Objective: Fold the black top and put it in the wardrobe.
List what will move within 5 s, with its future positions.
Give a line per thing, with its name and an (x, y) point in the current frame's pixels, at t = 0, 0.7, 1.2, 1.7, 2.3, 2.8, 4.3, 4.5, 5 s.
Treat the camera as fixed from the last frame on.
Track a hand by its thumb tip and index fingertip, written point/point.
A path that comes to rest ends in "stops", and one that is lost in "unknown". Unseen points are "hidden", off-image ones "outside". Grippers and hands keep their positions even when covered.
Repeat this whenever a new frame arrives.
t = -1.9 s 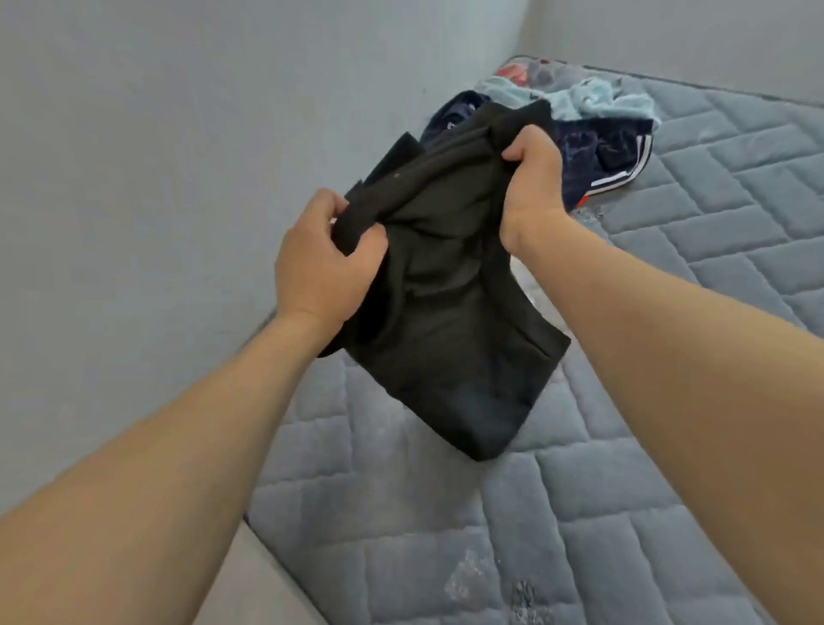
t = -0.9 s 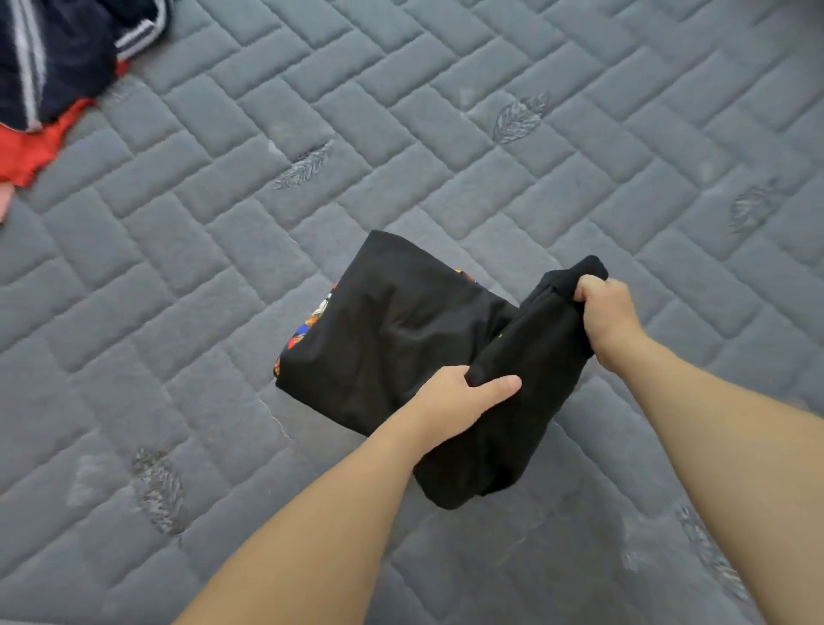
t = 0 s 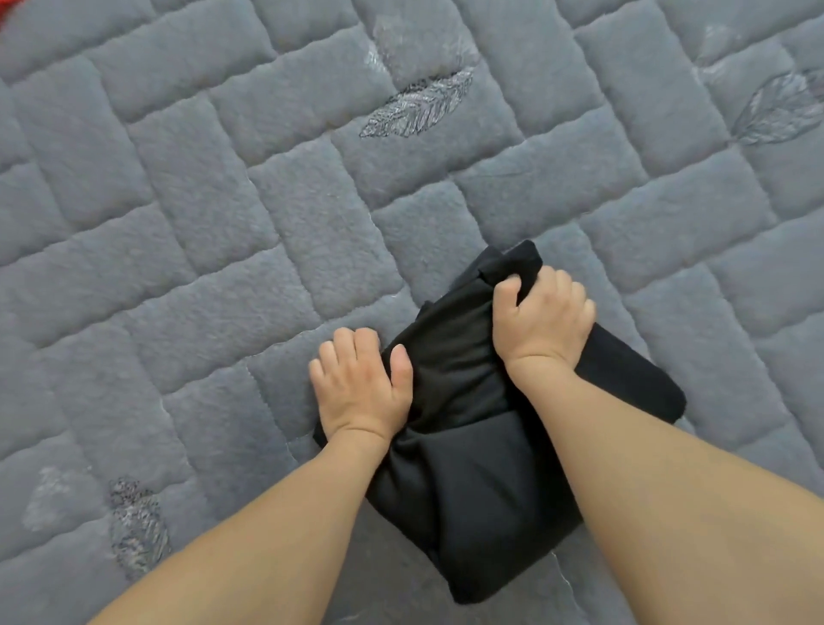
black top: (483, 425) (457, 405) (346, 323) (336, 323) (336, 318) (333, 318) (359, 327) stops
left hand: (394, 347)/(373, 361) (402, 285)/(370, 309) (247, 305)/(225, 332) (244, 330)/(245, 368) (290, 388)/(293, 364) (254, 376)/(260, 409) (218, 206)/(222, 235) (213, 216)/(225, 238) (226, 208)/(232, 226)
right hand: (514, 276)/(526, 296) (541, 252)/(543, 285) (352, 265)/(382, 206) (368, 265)/(400, 207) (371, 267)/(401, 209) (372, 266)/(400, 209) (411, 179)/(454, 181) (421, 181)/(454, 179) (426, 181)/(456, 178)

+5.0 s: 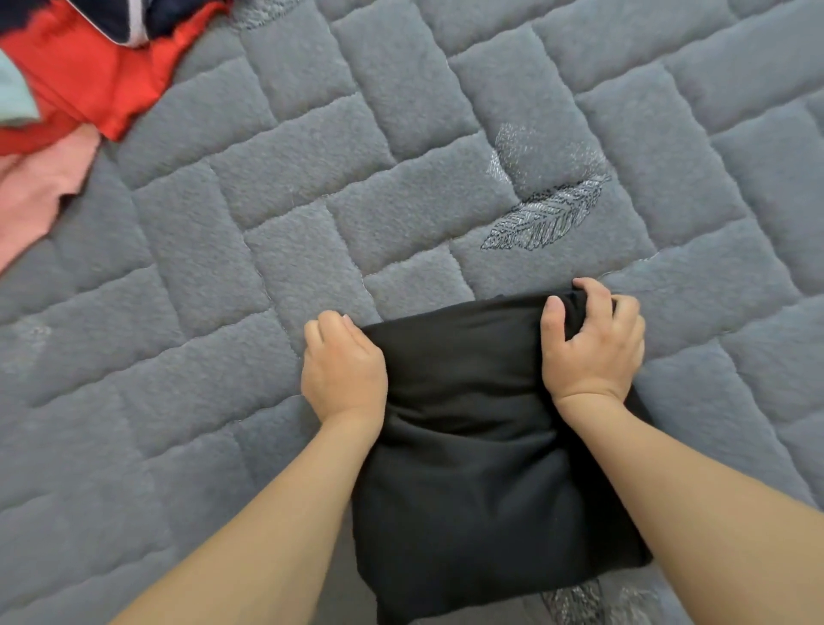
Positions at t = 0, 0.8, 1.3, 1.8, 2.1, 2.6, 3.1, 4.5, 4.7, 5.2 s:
black top: (483, 451) outside hidden hidden hidden hidden hidden hidden hidden hidden
left hand: (341, 319)/(342, 334) outside unknown
right hand: (555, 299)/(578, 286) outside unknown

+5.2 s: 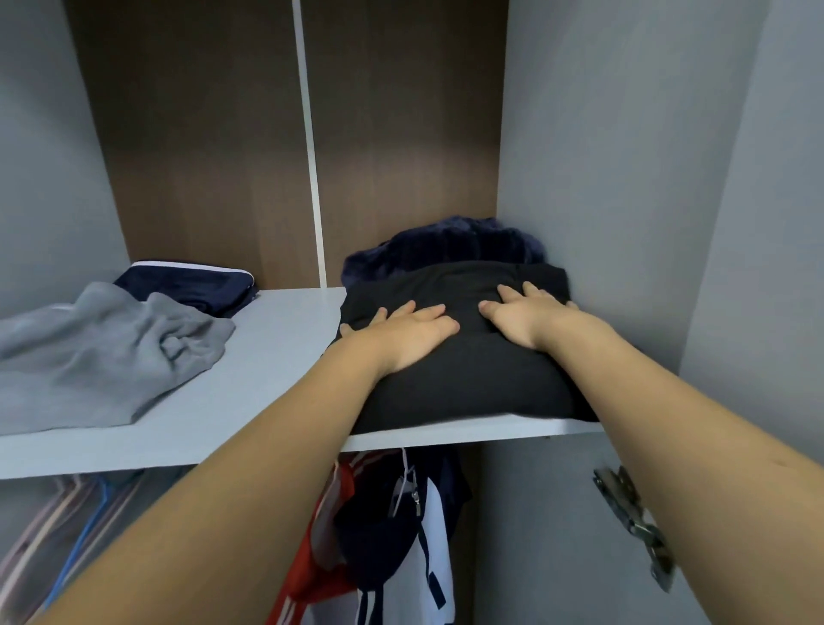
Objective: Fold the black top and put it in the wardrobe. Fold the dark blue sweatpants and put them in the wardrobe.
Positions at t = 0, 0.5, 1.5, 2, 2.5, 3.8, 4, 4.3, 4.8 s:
left hand: (453, 324)/(444, 304) (427, 281)/(415, 284) unknown
right hand: (482, 301)/(499, 282) (506, 270)/(515, 268) unknown

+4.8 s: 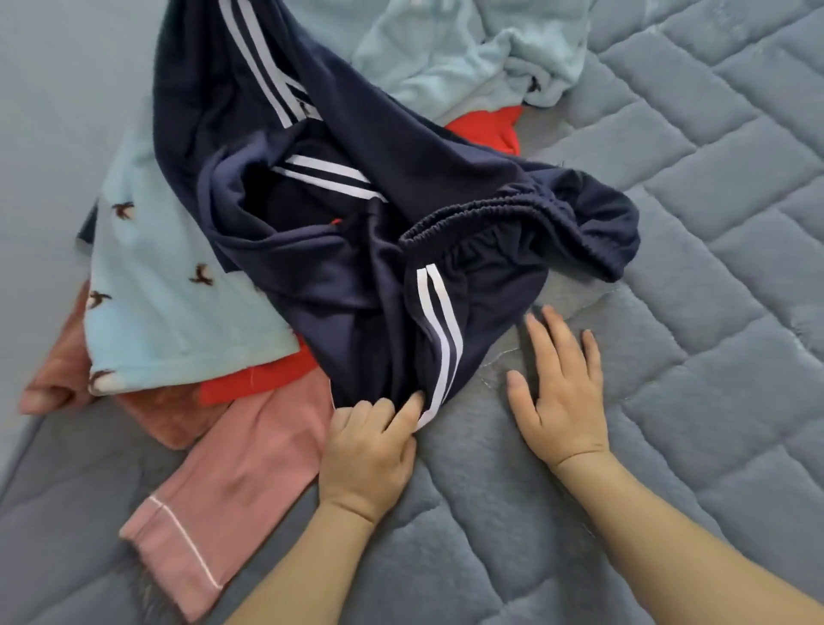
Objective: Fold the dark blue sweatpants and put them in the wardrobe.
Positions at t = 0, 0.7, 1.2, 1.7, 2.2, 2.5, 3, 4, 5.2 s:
dark blue sweatpants with white stripes: (386, 232) (425, 324) outside outside outside outside outside outside outside
left hand: (402, 430)/(414, 393) (397, 427)/(399, 386) outside outside outside outside outside outside outside
right hand: (517, 366)/(535, 315) (573, 434)/(583, 423) outside outside outside outside outside outside outside

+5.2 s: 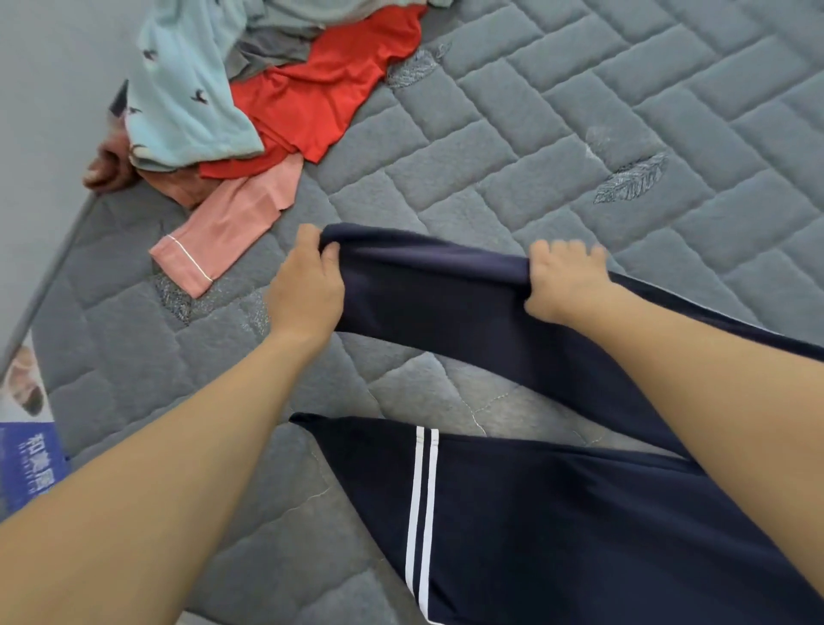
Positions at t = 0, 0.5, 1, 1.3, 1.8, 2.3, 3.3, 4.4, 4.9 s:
dark blue sweatpants with white stripes: (618, 451) (598, 432) (687, 483) (660, 480) (749, 481) (773, 419) (649, 372) (594, 363) (816, 421)
left hand: (328, 244)/(323, 244) (373, 466)/(384, 456) (440, 559)/(439, 547) outside/(665, 620) (696, 568)/(695, 574) (760, 326)/(731, 324) (394, 364)/(394, 361) (406, 262)/(397, 273) outside/(801, 350)
right hand: (537, 296)/(539, 265) (456, 429)/(458, 426) (587, 507)/(577, 467) outside outside outside (557, 352)/(547, 341) (530, 289)/(536, 268) outside

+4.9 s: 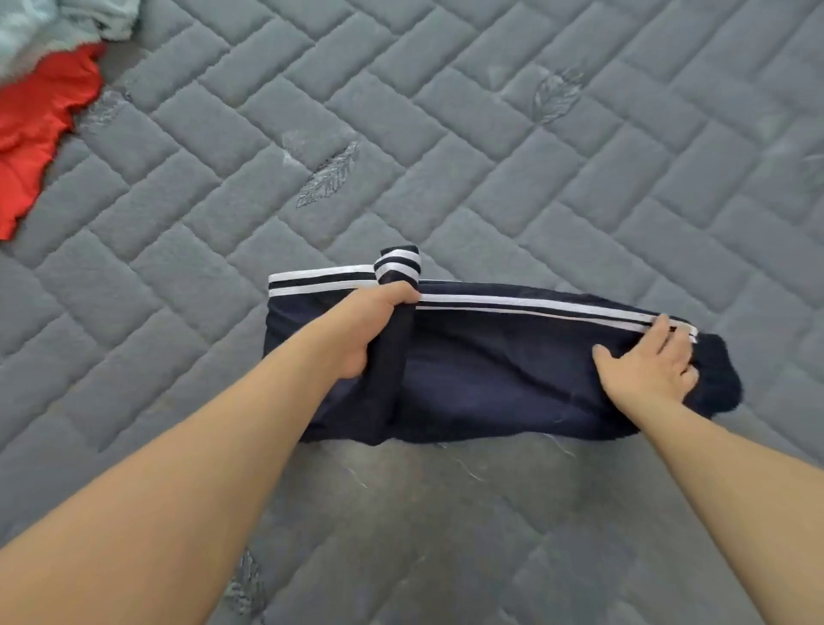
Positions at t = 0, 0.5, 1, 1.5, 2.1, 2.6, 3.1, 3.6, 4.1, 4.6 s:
dark blue sweatpants with white stripes: (483, 361) (557, 372) (585, 372) (577, 371) (566, 376) (638, 381) (652, 388) (771, 437) hidden hidden
left hand: (421, 299)/(424, 311) (685, 343)/(677, 344) (606, 312)/(600, 317) (413, 292)/(405, 273) (397, 308)/(395, 305) (684, 292)/(668, 288) (697, 313)/(666, 294) outside/(795, 347) unknown
right hand: (598, 347)/(663, 322) (696, 352)/(675, 362) (756, 312)/(709, 327) (389, 418)/(423, 403) (409, 429)/(421, 425) (696, 457)/(681, 438) (739, 401)/(696, 393) outside/(804, 446) unknown

